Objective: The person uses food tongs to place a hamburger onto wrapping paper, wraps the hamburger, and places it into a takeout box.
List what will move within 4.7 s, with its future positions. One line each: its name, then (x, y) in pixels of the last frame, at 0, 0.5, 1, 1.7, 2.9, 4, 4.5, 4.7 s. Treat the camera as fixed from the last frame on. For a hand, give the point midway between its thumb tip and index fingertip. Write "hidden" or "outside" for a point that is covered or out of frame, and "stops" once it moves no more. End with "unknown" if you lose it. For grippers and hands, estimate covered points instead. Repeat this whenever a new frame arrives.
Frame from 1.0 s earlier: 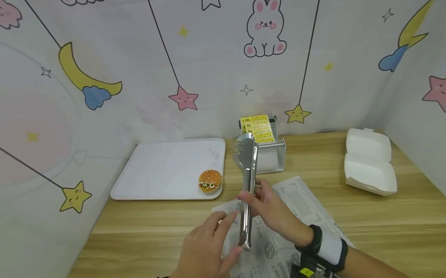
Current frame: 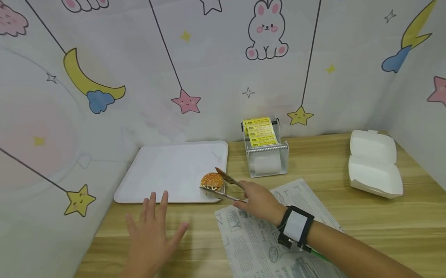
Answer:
metal food tongs: (227, 189) (234, 185) (281, 208) (316, 244) (288, 200) (232, 209) (177, 173) (172, 175)
sesame seed hamburger: (212, 184) (213, 177) (256, 197) (285, 231) (291, 233) stops
right hand: (232, 194) (236, 191) (287, 213) (323, 252) (288, 210) (240, 223) (292, 204) (307, 203)

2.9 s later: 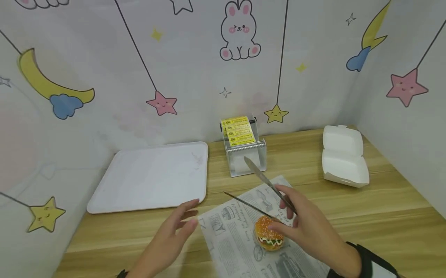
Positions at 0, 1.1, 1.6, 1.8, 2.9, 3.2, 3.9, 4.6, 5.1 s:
metal food tongs: (265, 196) (211, 210) (153, 177) (149, 180) (164, 172) (160, 181) stops
left hand: (197, 207) (203, 199) (155, 165) (153, 164) (172, 161) (215, 203) (232, 243) (252, 191) (253, 190)
right hand: (266, 206) (220, 223) (270, 200) (284, 198) (292, 209) (299, 234) stops

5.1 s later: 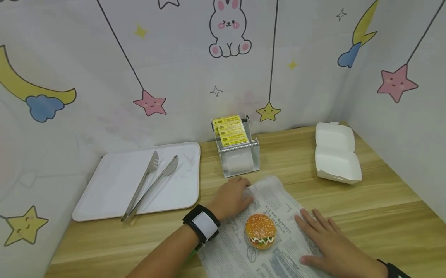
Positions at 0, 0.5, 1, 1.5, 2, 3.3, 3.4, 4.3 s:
left hand: (247, 190) (254, 189) (251, 201) (243, 223) (251, 236) (254, 234) stops
right hand: (291, 236) (290, 236) (289, 234) (295, 233) (294, 233) (284, 265) (283, 265) (284, 260)

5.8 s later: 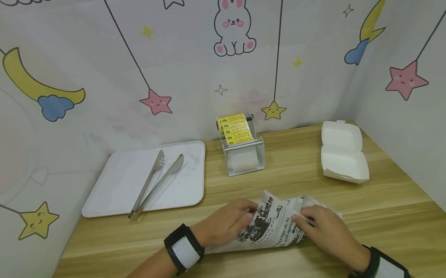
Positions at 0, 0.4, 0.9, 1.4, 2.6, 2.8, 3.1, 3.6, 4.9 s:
left hand: (252, 217) (253, 222) (252, 205) (250, 198) (264, 222) (263, 217) (263, 216) (267, 218) (263, 221)
right hand: (293, 221) (287, 213) (266, 222) (265, 220) (265, 220) (264, 219) (265, 220) (295, 197) unknown

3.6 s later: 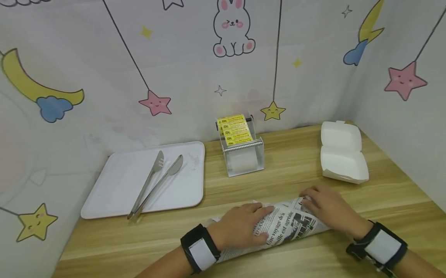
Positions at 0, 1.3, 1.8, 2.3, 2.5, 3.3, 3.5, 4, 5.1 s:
newsprint-patterned wrapping paper: (273, 225) (273, 224) (273, 222) (272, 221) (270, 221) (261, 225) (257, 226) (245, 230) (234, 231)
left hand: (267, 219) (263, 222) (263, 221) (263, 222) (263, 222) (259, 225) (252, 223) (244, 218) (206, 226)

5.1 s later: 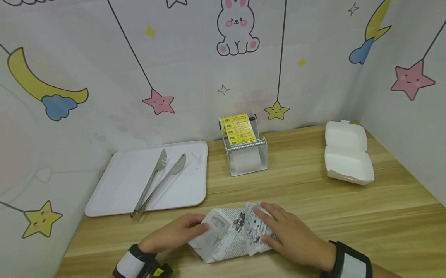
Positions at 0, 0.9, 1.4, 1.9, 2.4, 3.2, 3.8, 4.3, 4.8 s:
newsprint-patterned wrapping paper: (237, 231) (258, 227) (266, 228) stops
left hand: (209, 226) (251, 214) (257, 225) (254, 219) (252, 217) (254, 222) stops
right hand: (251, 220) (257, 225) (257, 225) (259, 226) (257, 225) (263, 211) (257, 213) (265, 215) (271, 223)

